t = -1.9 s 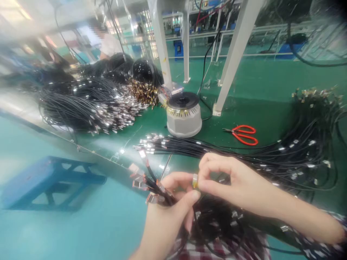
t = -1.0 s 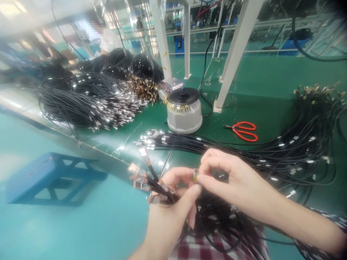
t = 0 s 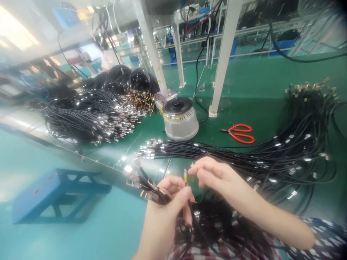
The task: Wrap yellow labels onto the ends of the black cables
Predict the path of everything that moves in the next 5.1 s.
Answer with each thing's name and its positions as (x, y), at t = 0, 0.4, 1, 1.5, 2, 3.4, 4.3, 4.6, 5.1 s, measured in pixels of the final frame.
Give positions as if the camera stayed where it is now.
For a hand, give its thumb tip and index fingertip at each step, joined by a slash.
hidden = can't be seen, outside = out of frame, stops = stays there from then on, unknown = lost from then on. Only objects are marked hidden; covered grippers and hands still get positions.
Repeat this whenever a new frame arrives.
bunch of black cables: (155, 191) (154, 190) (157, 190) (160, 185) (167, 189) (164, 193) (170, 199) (168, 201) (167, 198)
yellow label: (185, 178) (187, 179) (186, 186) (166, 227) (151, 239) (146, 253) hidden hidden hidden
yellow label: hidden hidden (189, 171) (184, 187) (176, 174) (211, 192) (204, 198) (202, 197) (199, 192)
black cable with metal connector: (185, 173) (187, 174) (185, 180) (163, 223) (146, 236) (139, 250) hidden hidden hidden
black cable with metal connector: hidden hidden hidden hidden hidden (192, 187) (203, 191) (201, 192) (199, 185)
left hand: (190, 186)/(185, 192) (190, 186)/(185, 191) (194, 192)/(186, 200) (185, 191)/(194, 206) (205, 209)/(193, 202) (199, 194)/(198, 189) (205, 202)/(203, 188) (207, 201)/(202, 189) (205, 203)/(198, 204)
right hand: (194, 171)/(191, 178) (188, 178)/(195, 190) (186, 185)/(192, 190) (194, 200)/(179, 209) (177, 191)/(179, 198) (211, 194)/(219, 184) (213, 197)/(212, 188) (212, 199)/(210, 189) (209, 194)/(210, 183)

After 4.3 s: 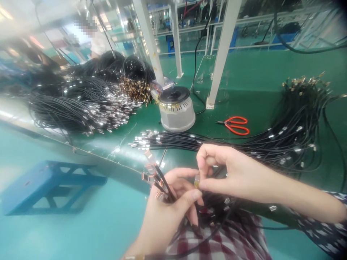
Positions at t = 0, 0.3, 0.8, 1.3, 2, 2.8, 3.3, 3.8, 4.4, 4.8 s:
bunch of black cables: (164, 186) (162, 189) (161, 186) (155, 184) (157, 182) (160, 187) (153, 170) (163, 173) (154, 180) (156, 184)
yellow label: (197, 185) (196, 184) (194, 179) (186, 177) (188, 178) hidden hidden hidden hidden hidden
black cable with metal connector: (197, 178) (196, 179) (194, 173) (184, 171) (187, 172) (194, 215) hidden hidden hidden hidden
black cable with metal connector: hidden hidden hidden hidden hidden hidden hidden hidden (194, 141) (184, 173)
left hand: (199, 188)/(198, 176) (201, 187)/(196, 176) (199, 189)/(191, 191) (195, 182)/(186, 190) (193, 184)/(190, 192) (193, 220)/(189, 218) (172, 164)/(181, 173) (189, 175)/(191, 190) (175, 172)/(186, 183) (188, 181)/(190, 178)
right hand: (206, 184)/(206, 174) (206, 185)/(204, 176) (203, 180)/(204, 170) (196, 161)/(193, 164) (185, 176)/(193, 183) (188, 210)/(189, 217) (174, 234)/(165, 227) (190, 212)/(185, 206) (179, 161)/(190, 166) (187, 186)/(193, 203)

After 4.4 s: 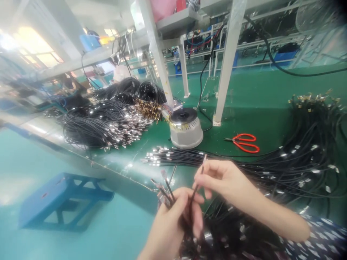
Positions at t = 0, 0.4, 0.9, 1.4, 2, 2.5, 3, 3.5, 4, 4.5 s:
bunch of black cables: (168, 198) (170, 202) (172, 199) (169, 195) (170, 193) (178, 198) (179, 201) (184, 209) (194, 214) (195, 213)
yellow label: hidden hidden hidden hidden hidden hidden hidden (215, 196) (208, 207) (208, 207)
yellow label: hidden hidden hidden hidden hidden (214, 196) (217, 169) (226, 172) (220, 176) (220, 175)
black cable with metal connector: (204, 161) (197, 193) (191, 190) (189, 191) (191, 189) (193, 188) (192, 190) (197, 194) (206, 200) (206, 201)
left hand: (188, 191)/(198, 203) (200, 200)/(202, 197) (198, 195)/(197, 201) (195, 197)/(196, 202) (196, 196)/(197, 201) (208, 197)/(206, 194) (207, 197)/(205, 207) (213, 203)/(198, 179) (224, 210)/(210, 183) (223, 212)/(213, 188)
right hand: (192, 181)/(202, 186) (200, 206)/(206, 225) (199, 175)/(203, 181) (182, 123)/(181, 130) (177, 111)/(177, 119) (209, 183)/(223, 216) (212, 181)/(213, 188) (214, 198)/(220, 187) (210, 207)/(216, 194) (212, 206)/(216, 193)

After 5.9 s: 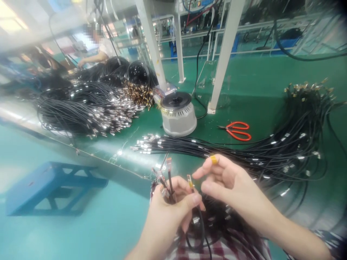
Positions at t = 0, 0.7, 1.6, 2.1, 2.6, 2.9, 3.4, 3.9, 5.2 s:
bunch of black cables: (169, 191) (166, 188) (166, 179) (165, 180) (161, 173) (181, 173) (154, 160) (181, 181) (184, 206)
red-handled scissors: (236, 130) (236, 130) (236, 130) (236, 130) (236, 130) (235, 128) (236, 125) hidden (277, 198)
yellow label: (191, 185) (192, 181) (185, 194) hidden hidden hidden hidden hidden hidden
yellow label: (214, 160) (214, 155) (202, 152) (201, 144) hidden hidden hidden hidden (250, 166)
black cable with metal connector: (190, 178) (191, 175) (186, 189) hidden hidden hidden hidden hidden hidden
black cable with metal connector: (169, 162) (166, 159) (167, 152) (165, 153) (184, 154) (196, 155) (153, 134) (220, 172) (228, 192)
left hand: (200, 193)/(190, 198) (200, 192)/(193, 193) (191, 185)/(194, 198) (194, 185)/(187, 190) (162, 150)/(176, 158) (194, 171)/(199, 186) (159, 151)/(170, 147) (201, 178)/(206, 177) (204, 191)/(215, 193)
right hand: (197, 182)/(206, 173) (193, 178)/(213, 171) (192, 185)/(197, 175) (173, 210)/(181, 162) (185, 251)/(185, 250) (239, 132)/(234, 129) (240, 128)/(237, 121) unknown

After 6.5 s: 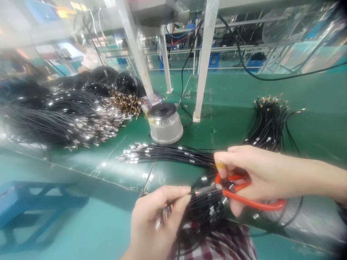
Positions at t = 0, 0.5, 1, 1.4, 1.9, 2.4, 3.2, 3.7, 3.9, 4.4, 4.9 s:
bunch of black cables: (164, 215) (160, 209) (137, 186) (130, 191) (144, 202) (146, 199) (147, 200) (139, 202) (142, 204) (140, 202) (136, 204)
red-handled scissors: (240, 192) (234, 165) (214, 133) stops
yellow label: (220, 166) (219, 144) (187, 140) (176, 157) (175, 161) (180, 191) (177, 184) (176, 180) (179, 165) (172, 175) (171, 175)
black cable with metal connector: (203, 191) (199, 189) (174, 167) (172, 175) (169, 186) (171, 179) (165, 182) (161, 179) (166, 183) (170, 195) (170, 195)
left hand: (184, 197)/(192, 197) (179, 194)/(184, 193) (157, 174)/(163, 180) (150, 178)/(158, 185) (177, 199)/(163, 191) (174, 193)/(172, 188) (174, 194)/(168, 201) (169, 190)/(165, 188) (170, 193)/(168, 191) (169, 193)/(173, 206) (170, 195)/(167, 202)
right hand: (234, 199)/(239, 182) (213, 172)/(223, 158) (180, 162)/(181, 150) (178, 202)/(174, 170) (168, 195)/(169, 174) (176, 177)/(184, 209) (169, 178)/(183, 204) (174, 182)/(182, 174) (178, 172)/(184, 166) (165, 189)/(175, 174) (168, 188)/(174, 173)

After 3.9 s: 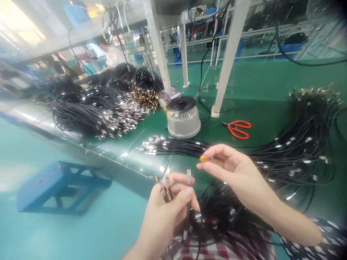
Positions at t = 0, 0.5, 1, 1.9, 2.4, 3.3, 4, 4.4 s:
yellow label: (203, 159) (197, 168) (196, 167) (191, 180) (190, 180) (190, 179) (187, 176) (185, 182)
black cable with metal connector: (189, 175) (194, 187) (193, 187) (188, 175) (189, 176) (190, 174) (186, 171) (184, 176)
left hand: (193, 185)/(190, 183) (192, 185)/(196, 198) (193, 187)/(189, 193) (190, 185)/(183, 177) (191, 187)/(185, 178) (194, 184)/(188, 188) (192, 182)/(185, 195) (190, 185)/(190, 198)
right hand: (202, 165)/(207, 161) (190, 181)/(199, 167) (193, 180)/(199, 166) (192, 179)/(206, 172) (190, 179)/(206, 175) (191, 178)/(210, 175) (189, 174)/(203, 166) (186, 180)/(197, 168)

